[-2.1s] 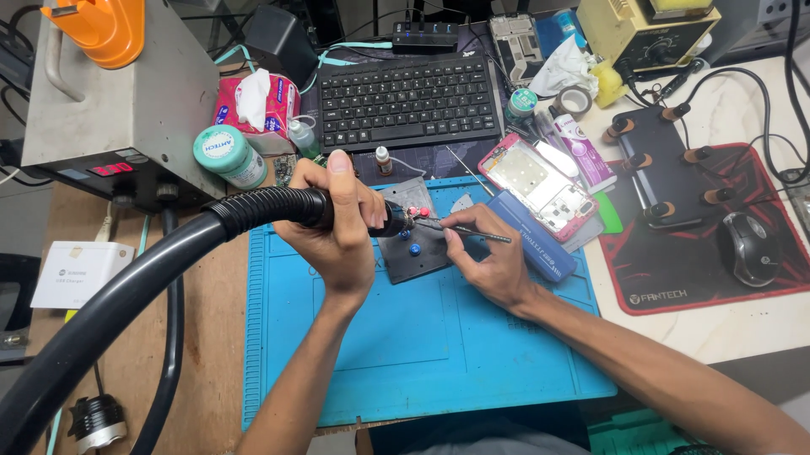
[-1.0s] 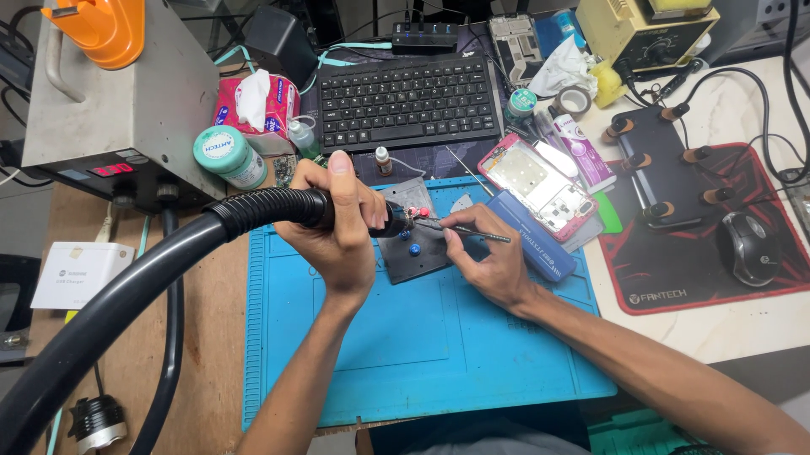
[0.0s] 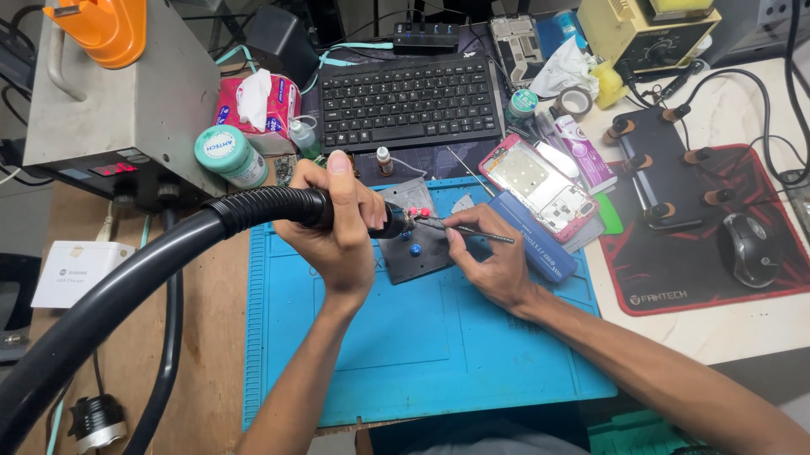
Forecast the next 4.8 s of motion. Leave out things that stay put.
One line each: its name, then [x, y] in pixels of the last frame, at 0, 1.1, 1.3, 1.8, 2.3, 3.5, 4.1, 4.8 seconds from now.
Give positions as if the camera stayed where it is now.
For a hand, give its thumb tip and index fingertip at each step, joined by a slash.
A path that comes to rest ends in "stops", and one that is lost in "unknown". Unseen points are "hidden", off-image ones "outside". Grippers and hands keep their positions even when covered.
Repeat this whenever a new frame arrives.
black hot air gun with hose: [332, 210] [334, 210] [319, 209] [244, 243] outside outside [10, 216] [46, 159]
metal tweezers: [468, 231] [468, 232] [471, 230] [469, 262] [269, 362] hidden hidden hidden
left hand: [341, 153]/[363, 198] [346, 154]/[365, 199] [324, 152]/[349, 195] [153, 248]/[226, 243] outside outside [20, 276]/[37, 249] [56, 215]/[81, 198]
right hand: [452, 230]/[446, 223] [451, 230]/[446, 222] [453, 228]/[448, 220] [479, 270]/[445, 255] [283, 355]/[268, 362] [237, 386]/[241, 396] [318, 363]/[286, 356] [316, 363]/[296, 353]

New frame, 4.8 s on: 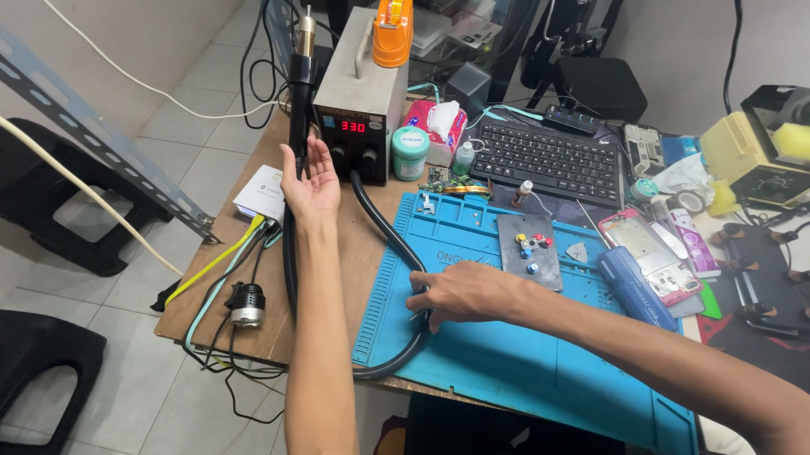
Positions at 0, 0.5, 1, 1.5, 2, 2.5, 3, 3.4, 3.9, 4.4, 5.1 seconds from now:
metal tweezers: hidden hidden hidden hidden [462, 297] [586, 231] [651, 208] [645, 240] [609, 239] hidden hidden
black circuit board holder plate with colored knobs: [529, 252] [529, 252] [529, 252] [529, 252] [529, 252] [529, 252] [529, 252] [529, 252] [536, 252] [540, 249] [556, 234]
left hand: [284, 146]/[296, 142] [283, 140]/[302, 141] [281, 150]/[301, 149] [276, 156]/[298, 153] [275, 173]/[297, 161] [305, 173]/[324, 163] [519, 161]/[530, 173] [548, 168]/[552, 179] [525, 215]/[523, 212] [521, 208]/[524, 198] [521, 194]/[514, 186]
right hand: [433, 326]/[414, 314] [430, 327]/[413, 313] [426, 330]/[409, 314] [419, 336]/[402, 318] [472, 303]/[467, 293] [582, 236]/[574, 236] [647, 219]/[629, 204] [643, 231]/[636, 220] [601, 250]/[610, 224] [596, 249]/[597, 224] [597, 269]/[608, 246]

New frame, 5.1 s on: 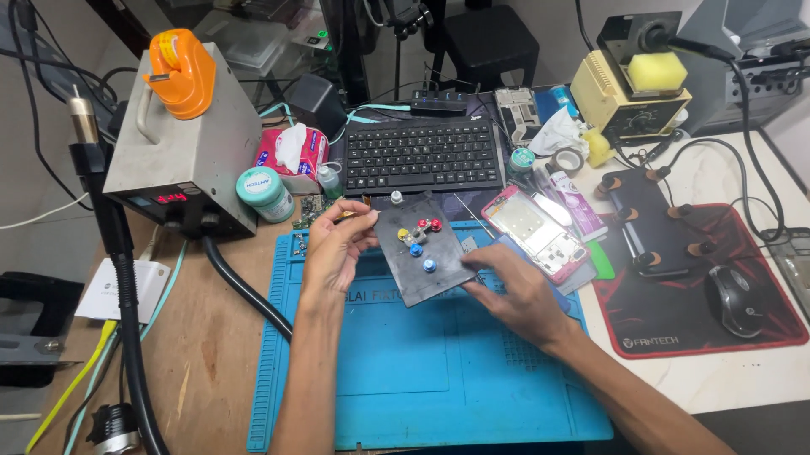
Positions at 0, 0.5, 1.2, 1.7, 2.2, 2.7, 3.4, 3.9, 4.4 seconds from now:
black circuit board holder plate with colored knobs: [421, 249] [454, 283] [447, 284] [449, 289] [452, 293] [454, 292] [482, 292] [453, 265] [468, 278]
left hand: [376, 216]/[368, 209] [408, 234]/[405, 226] [394, 219]/[383, 212] [405, 243]/[391, 236] [408, 250]/[393, 242] [409, 245]/[395, 237] [432, 287]/[448, 265] [450, 299]/[428, 295] [469, 324]/[439, 327]
right hand: [460, 283]/[461, 258] [494, 311]/[504, 312] [515, 318]/[504, 324] [482, 311]/[489, 322] [487, 315]/[494, 328] [488, 312]/[496, 328] [526, 237]/[523, 227] [469, 339]/[489, 224] [512, 362]/[524, 215]

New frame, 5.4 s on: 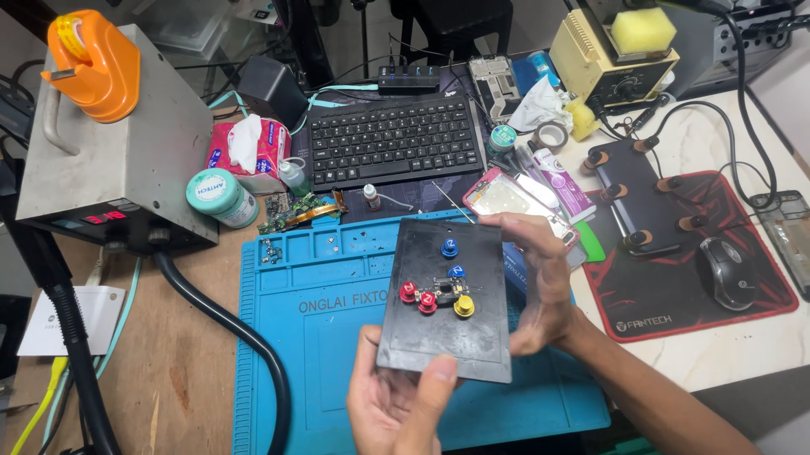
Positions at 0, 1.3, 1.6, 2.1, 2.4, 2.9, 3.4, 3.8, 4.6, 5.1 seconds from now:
metal tweezers: hidden [451, 294] [419, 274] [418, 270] [414, 270] [416, 261] [418, 255] [422, 258] stops
black circuit board holder plate with colored knobs: [447, 297] [385, 268] stops
left hand: [448, 359]/[413, 348] [358, 208]/[371, 195] [359, 208]/[369, 204] [351, 235]/[360, 229] [350, 236]/[359, 229] [350, 235]/[358, 232] [351, 233]/[359, 231] [350, 233]/[359, 231] [384, 239]/[386, 235] [382, 248]/[383, 245]
right hand: [497, 354]/[508, 226] [473, 267]/[444, 275] [447, 274]/[437, 266] [439, 273]/[438, 276] [434, 269]/[432, 277] [439, 266]/[435, 270] [435, 259]/[433, 260] [441, 267]/[436, 260] [439, 270]/[432, 258] [437, 276]/[433, 262]

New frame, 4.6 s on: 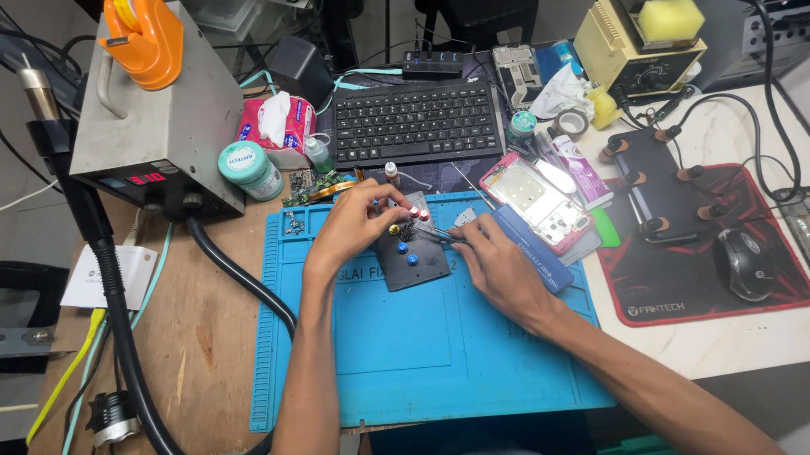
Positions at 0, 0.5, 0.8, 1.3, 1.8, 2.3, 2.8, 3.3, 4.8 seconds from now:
left hand: [405, 213]/[407, 209] [403, 223]/[404, 220] [408, 216]/[405, 218] [394, 198]/[396, 197] [393, 190]/[391, 196] [406, 181]/[397, 199] [429, 186]/[421, 215] [479, 199]/[474, 222] [388, 160]/[404, 169]
right hand: [457, 246]/[450, 235] [455, 252]/[451, 238] [454, 257]/[451, 241] [452, 258]/[448, 237] [448, 261]/[444, 239] [466, 232]/[465, 225] [566, 157]/[564, 158] [554, 160]/[565, 161] [446, 215]/[444, 200]

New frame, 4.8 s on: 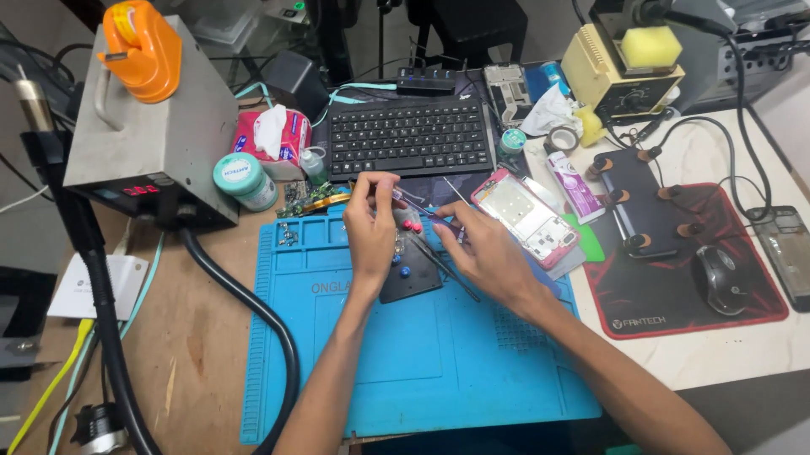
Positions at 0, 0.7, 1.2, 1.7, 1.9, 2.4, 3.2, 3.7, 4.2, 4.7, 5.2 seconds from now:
purple toothbrush: [437, 217] [412, 236] [416, 232] [420, 228] [422, 229] [424, 230] [418, 234] [430, 226] [426, 232] [425, 233] [422, 242]
small squeeze bottle of green liquid: [314, 168] [314, 168] [319, 169] [352, 214] [360, 216] [359, 217] [344, 213] [343, 205] [340, 191] [340, 195] [342, 197]
left hand: [385, 175]/[400, 183] [299, 164]/[293, 153] [299, 150]/[305, 150] [329, 181]/[346, 183] [352, 186]/[362, 192] [349, 188]/[361, 194] [350, 190]/[363, 191] [355, 214]/[333, 184] [356, 190]/[324, 170] [339, 184]/[339, 164] [352, 190]/[337, 167]
right hand: [440, 229]/[438, 214] [426, 253]/[415, 241] [432, 251]/[420, 239] [435, 247]/[422, 236] [435, 247]/[422, 235] [435, 247]/[424, 235] [432, 252]/[420, 241] [440, 242]/[430, 226] [436, 254]/[426, 240] [436, 254]/[425, 241] [433, 260]/[422, 249]

